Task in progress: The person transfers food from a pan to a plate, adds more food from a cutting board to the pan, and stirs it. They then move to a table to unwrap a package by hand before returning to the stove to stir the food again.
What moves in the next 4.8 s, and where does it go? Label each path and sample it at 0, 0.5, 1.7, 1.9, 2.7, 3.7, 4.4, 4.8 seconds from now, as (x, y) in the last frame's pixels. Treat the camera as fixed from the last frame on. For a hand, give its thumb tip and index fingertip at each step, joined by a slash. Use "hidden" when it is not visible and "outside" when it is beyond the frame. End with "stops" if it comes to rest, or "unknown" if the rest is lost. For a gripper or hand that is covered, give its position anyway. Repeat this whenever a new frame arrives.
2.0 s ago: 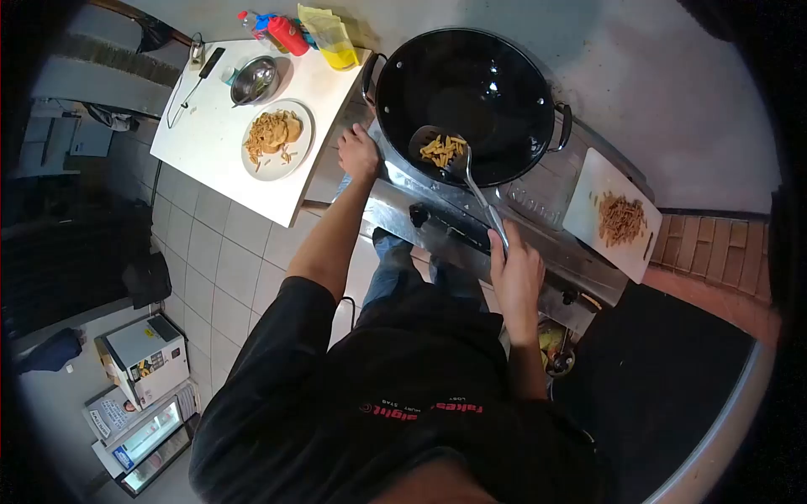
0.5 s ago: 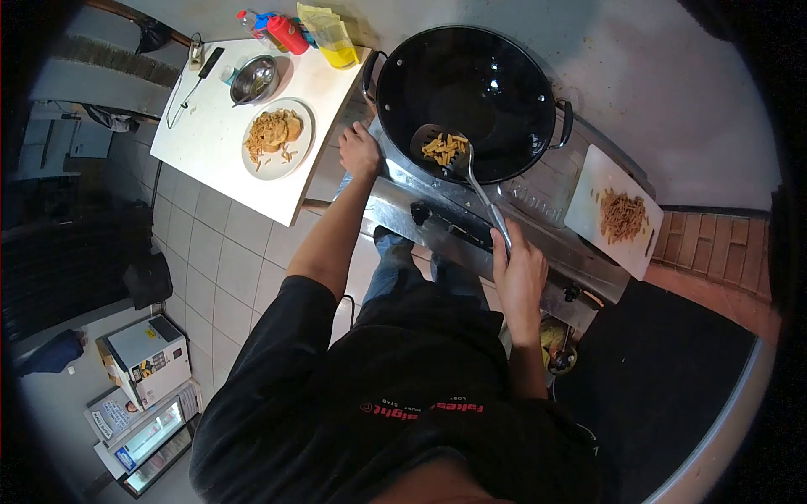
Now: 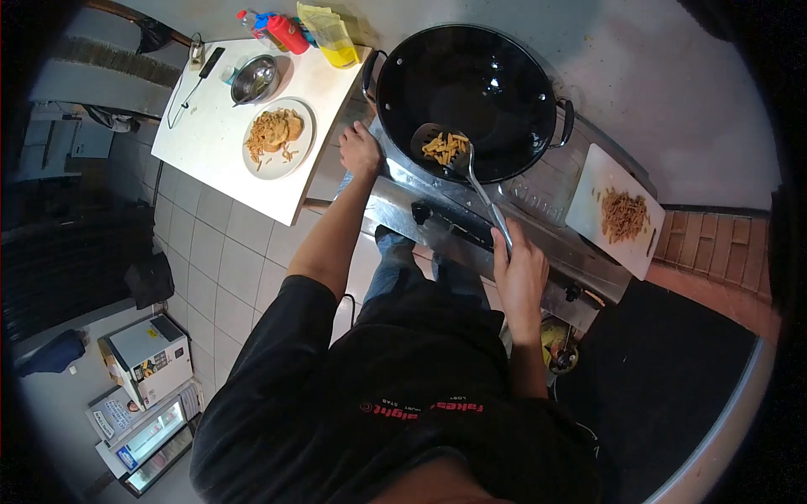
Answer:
slotted metal spatula: (473, 178) (474, 141) (271, 110) (266, 106) (265, 114) (470, 141) (464, 144) (461, 143)
scoop of golden fried strips: (444, 147) (447, 112) (273, 120) stops
left hand: (358, 122)/(354, 130) (353, 125)/(351, 126) (246, 269)/(255, 268) (244, 262)/(254, 261) (254, 228)/(264, 229) (451, 195)/(451, 162) (426, 151)/(421, 138) (411, 146)/(407, 136)
right hand: (498, 230)/(508, 221) (512, 180)/(516, 186) (298, 135)/(293, 123) (293, 134)/(290, 122) (285, 150)/(291, 140) (473, 153)/(446, 154) (592, 219)/(594, 204) (618, 233)/(645, 203)

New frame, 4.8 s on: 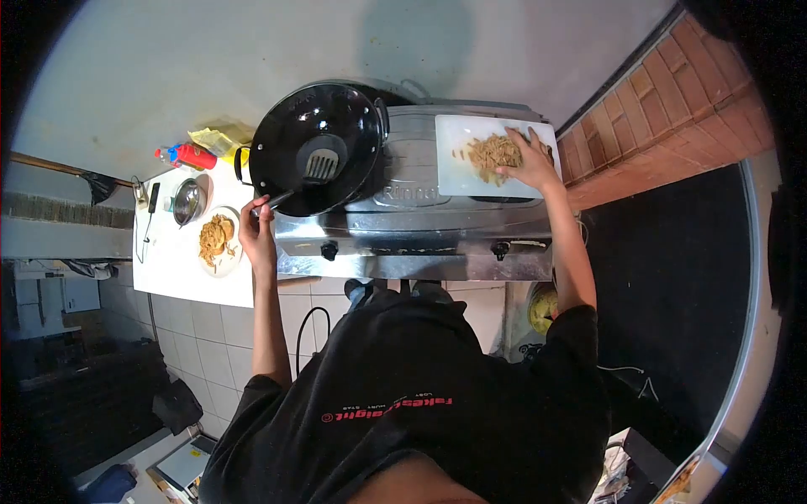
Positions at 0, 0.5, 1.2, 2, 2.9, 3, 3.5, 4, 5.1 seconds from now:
slotted metal spatula: (301, 184) (303, 191) (303, 188) (291, 191) (256, 190) (261, 189) (264, 192) (280, 199) (295, 173)
handful of pale food strips: (508, 146) (508, 147) (511, 145) (434, 113) (326, 151) stops
left hand: (265, 205)/(264, 200) (273, 215)/(271, 209) (272, 209)/(270, 204) (259, 207)/(257, 200) (231, 196)/(225, 187) (235, 196)/(229, 187) (233, 194)/(228, 188) (247, 204)/(244, 198) (274, 174)/(268, 170)
right hand: (500, 172)/(510, 129) (511, 158)/(505, 140) (508, 146)/(507, 135) (423, 116)/(424, 105) (313, 128)/(304, 130) (316, 128)/(308, 131) (495, 189)/(493, 183) (561, 192)/(564, 194) (554, 165)/(547, 170)

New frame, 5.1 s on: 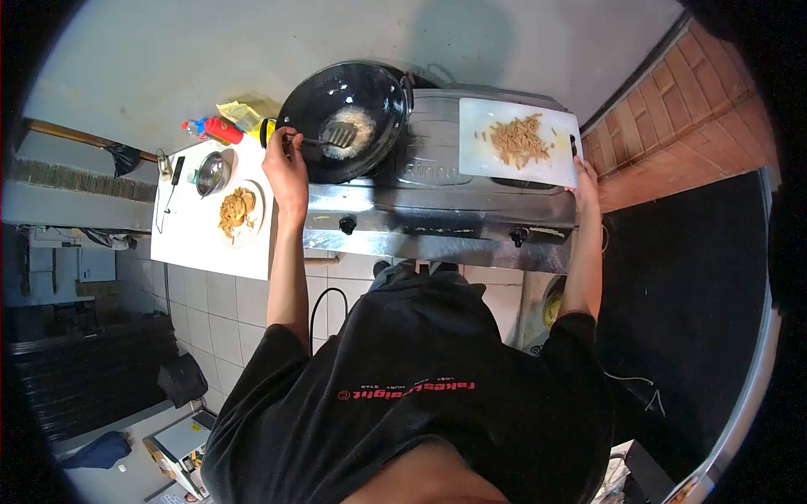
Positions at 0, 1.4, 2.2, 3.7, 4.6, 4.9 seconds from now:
white cutting board: (518, 142) (542, 112) (545, 119) (516, 142) stops
left hand: (299, 137)/(293, 133) (309, 196)/(297, 187) (455, 166)/(449, 161) (393, 206)/(399, 213) (458, 170)/(452, 154) (486, 147)/(477, 119)
right hand: (576, 155)/(569, 160) (613, 148)/(605, 148) (611, 164)/(604, 162) (573, 158)/(567, 158) (555, 145)/(544, 127) (547, 154)/(542, 145)

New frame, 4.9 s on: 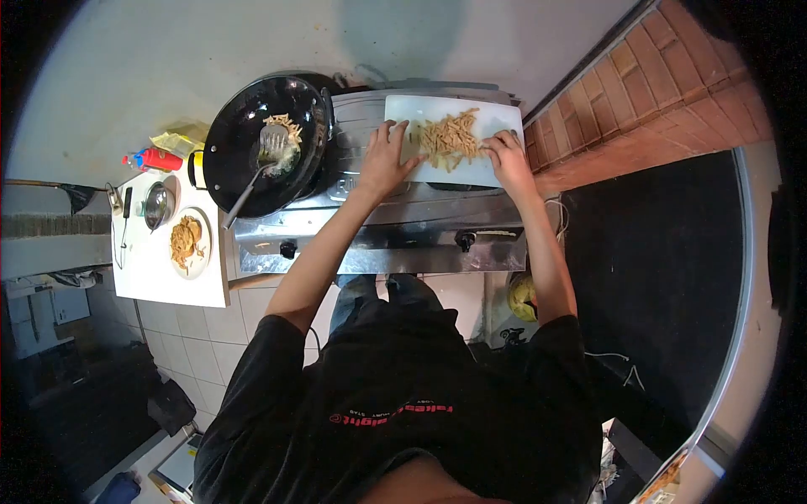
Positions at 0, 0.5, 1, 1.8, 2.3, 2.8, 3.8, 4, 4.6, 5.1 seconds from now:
small handful of pale food strips: hidden hidden hidden (467, 139) (464, 141) (468, 138) (394, 96) (301, 118) (284, 138) (284, 138)
left hand: (418, 155)/(406, 125) (438, 151)/(430, 127) (430, 161)/(421, 130) (361, 241)/(357, 224) (357, 243)/(354, 228) (350, 245)/(348, 231) (300, 255)/(299, 243) (277, 266)/(276, 255) (275, 291)/(277, 283) (322, 274)/(320, 272)
right hand: (489, 153)/(483, 143) (488, 118)/(468, 99) (479, 140)/(468, 125) (478, 148)/(469, 130) (474, 144)/(470, 134) (470, 143)/(468, 132) (372, 99)/(368, 96) (280, 128)/(281, 126) (231, 120)/(232, 119) (476, 164)/(490, 138)

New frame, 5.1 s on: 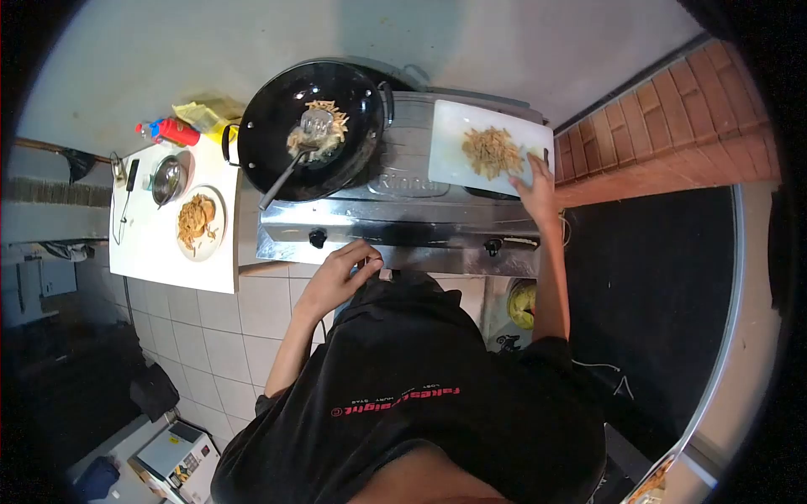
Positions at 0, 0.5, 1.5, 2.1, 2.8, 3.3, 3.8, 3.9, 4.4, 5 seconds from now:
slotted metal spatula: (298, 159) (298, 159) (298, 159) (287, 160) (278, 144) (312, 128) (315, 132) (315, 126) (326, 105) (292, 137)
left hand: (380, 264)/(375, 262) (410, 272)/(406, 269) (318, 272)/(320, 267) (243, 257)/(246, 256) (226, 258)/(230, 257) (233, 263)/(236, 261) stops
right hand: (515, 176)/(529, 154) (516, 168)/(518, 159) (338, 138)/(337, 135) (257, 224)/(246, 214) (247, 180)/(239, 169) (291, 102)/(306, 116) (298, 100)/(308, 121) (301, 90)/(312, 112) (315, 81)/(332, 97) (278, 153)/(294, 157)

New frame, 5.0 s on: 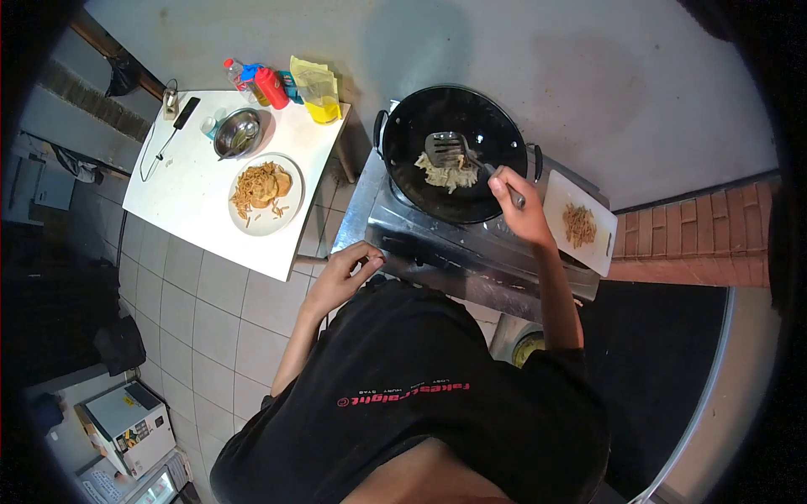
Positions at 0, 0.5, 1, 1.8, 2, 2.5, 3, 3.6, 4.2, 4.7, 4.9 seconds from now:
slotted metal spatula: (475, 163) (488, 158) (489, 170) (469, 159) (478, 166) (483, 177) (481, 180) (488, 166) (472, 166) (483, 155) (489, 155)
right hand: (493, 180)/(500, 189) (500, 159)/(504, 175) (507, 170)/(502, 187) (476, 171)/(478, 184) (486, 169)/(485, 182) (498, 173)/(490, 177) (506, 172)/(497, 181) (507, 168)/(498, 174) (492, 170)/(486, 182) (480, 186)/(484, 188) (485, 191)/(490, 192)

